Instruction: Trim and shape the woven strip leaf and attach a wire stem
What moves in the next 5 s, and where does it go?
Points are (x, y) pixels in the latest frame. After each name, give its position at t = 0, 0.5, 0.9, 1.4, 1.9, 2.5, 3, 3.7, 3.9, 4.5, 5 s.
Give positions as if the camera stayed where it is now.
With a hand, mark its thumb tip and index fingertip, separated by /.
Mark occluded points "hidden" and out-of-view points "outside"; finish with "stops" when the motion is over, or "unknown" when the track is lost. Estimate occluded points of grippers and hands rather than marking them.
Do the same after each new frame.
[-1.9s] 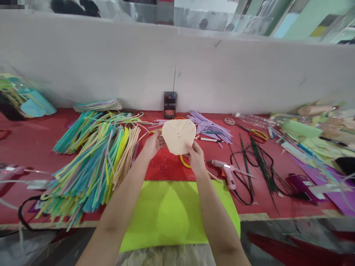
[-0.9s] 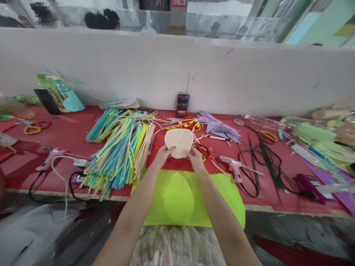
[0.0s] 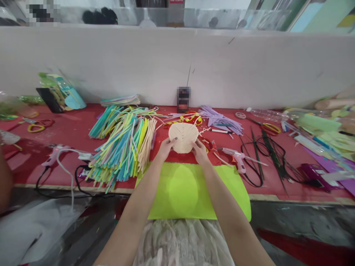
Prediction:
cream woven leaf: (184, 137) (185, 147) (185, 150) stops
left hand: (178, 140)/(178, 139) (181, 145)/(180, 141) (182, 144)/(180, 140) (183, 144)/(181, 141) (182, 144)/(180, 141) (183, 145)/(181, 142) (184, 146)/(182, 141) (184, 146)/(182, 141) (184, 147)/(183, 141) (183, 144)/(181, 141) (181, 142)/(180, 140)

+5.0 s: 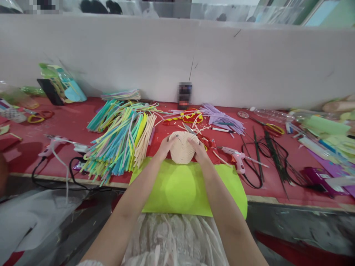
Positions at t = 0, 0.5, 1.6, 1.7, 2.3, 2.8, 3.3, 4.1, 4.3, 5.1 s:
cream woven leaf: (183, 147) (180, 140) (162, 129) (162, 129) (153, 123) stops
scissors with yellow and red handles: (200, 137) (200, 137) (196, 139) (200, 137) (181, 148) stops
short thin cream strip: hidden hidden hidden hidden hidden hidden hidden (194, 132) (191, 134) (174, 136)
left hand: (179, 138)/(179, 136) (178, 138)/(176, 134) (161, 130)/(157, 125) (161, 130)/(156, 125) (147, 127)/(150, 121) stops
right hand: (189, 139)/(188, 137) (190, 139)/(188, 135) (202, 144)/(205, 142) (205, 139)/(206, 139) (189, 153)/(187, 149) (201, 136)/(201, 136) (210, 128)/(210, 128) (203, 136)/(201, 135) (200, 135)/(198, 136) (181, 135)/(180, 136)

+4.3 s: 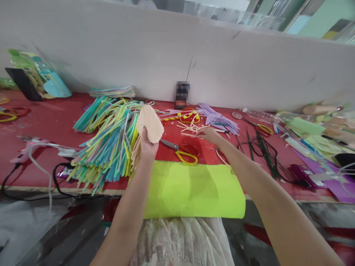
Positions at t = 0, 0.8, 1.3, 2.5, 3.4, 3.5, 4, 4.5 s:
cream woven leaf: (150, 123) (148, 123) (148, 123) (161, 127) (194, 130) (198, 128) (195, 129) (195, 130)
short thin cream strip: (189, 134) (171, 136) (185, 136) hidden hidden hidden hidden hidden
left hand: (145, 128)/(148, 123) (143, 128)/(145, 123) (143, 128)/(146, 122) (157, 129)/(157, 124) (142, 128)/(154, 123) (136, 128)/(145, 122) (189, 154)/(192, 146) (155, 140)/(156, 137)
right hand: (198, 136)/(196, 136) (179, 136)/(177, 137) (194, 135)/(192, 137) (196, 127)/(188, 134) (198, 138)/(197, 137) stops

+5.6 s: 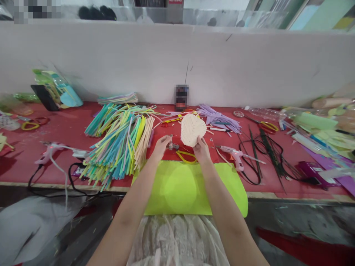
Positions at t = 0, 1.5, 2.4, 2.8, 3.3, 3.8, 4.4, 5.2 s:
cream woven leaf: (193, 130) (208, 130) (206, 129) (206, 129) (206, 128) (204, 129) (205, 129) (216, 128)
scissors with yellow and red handles: (182, 152) (183, 150) (181, 152) (180, 149) (180, 136) (180, 147) (182, 150) (180, 117)
left hand: (173, 138)/(171, 144) (192, 162)/(189, 160) (188, 157)/(187, 156) (187, 152)/(189, 151) (178, 137)/(179, 137) (189, 147)/(189, 147) (192, 152)/(190, 157) (179, 120)/(178, 119)
right hand: (199, 137)/(199, 135) (211, 138)/(212, 139) (209, 137)/(210, 138) (210, 137)/(210, 139) (209, 137)/(210, 139) (208, 137)/(209, 137) (208, 136)/(209, 138) (216, 137)/(218, 138)

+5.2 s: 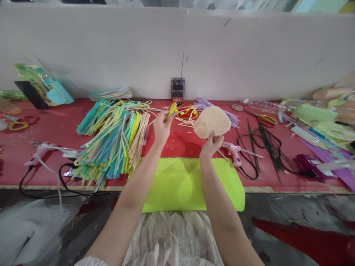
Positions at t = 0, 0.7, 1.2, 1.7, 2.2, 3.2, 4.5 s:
cream woven leaf: (212, 123) (213, 124) (208, 122) (197, 127) (182, 136) (183, 135) (147, 121)
scissors with yellow and red handles: (170, 112) (177, 143) (176, 147) (176, 147) (176, 147) (176, 147) (178, 141)
left hand: (174, 115)/(173, 114) (182, 136)/(183, 132) (181, 138)/(177, 128) (177, 135)/(178, 129) (170, 134)/(170, 128) (172, 136)/(172, 130) (145, 128)/(150, 122)
right hand: (213, 132)/(215, 134) (215, 133)/(217, 135) (208, 132)/(212, 135) (201, 132)/(204, 133) (193, 136)/(199, 131) (191, 137)/(195, 135) (182, 140)/(183, 136)

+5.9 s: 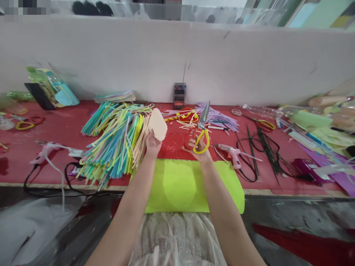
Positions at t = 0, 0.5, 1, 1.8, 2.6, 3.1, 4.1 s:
cream woven leaf: (158, 125) (159, 125) (159, 125) (171, 129) (188, 129) (187, 129) (184, 142)
scissors with yellow and red handles: (201, 131) (193, 129) (190, 137) (205, 143) stops
left hand: (153, 130)/(156, 126) (153, 130)/(156, 126) (153, 130)/(156, 125) (162, 130)/(162, 126) (178, 138)/(178, 136) (179, 140)/(178, 135) (180, 141)/(179, 136)
right hand: (201, 134)/(192, 133) (194, 136)/(199, 131) (191, 138)/(190, 135) (174, 147)/(172, 143) (192, 136)/(190, 133) (194, 135)/(192, 130) (191, 136)/(190, 135)

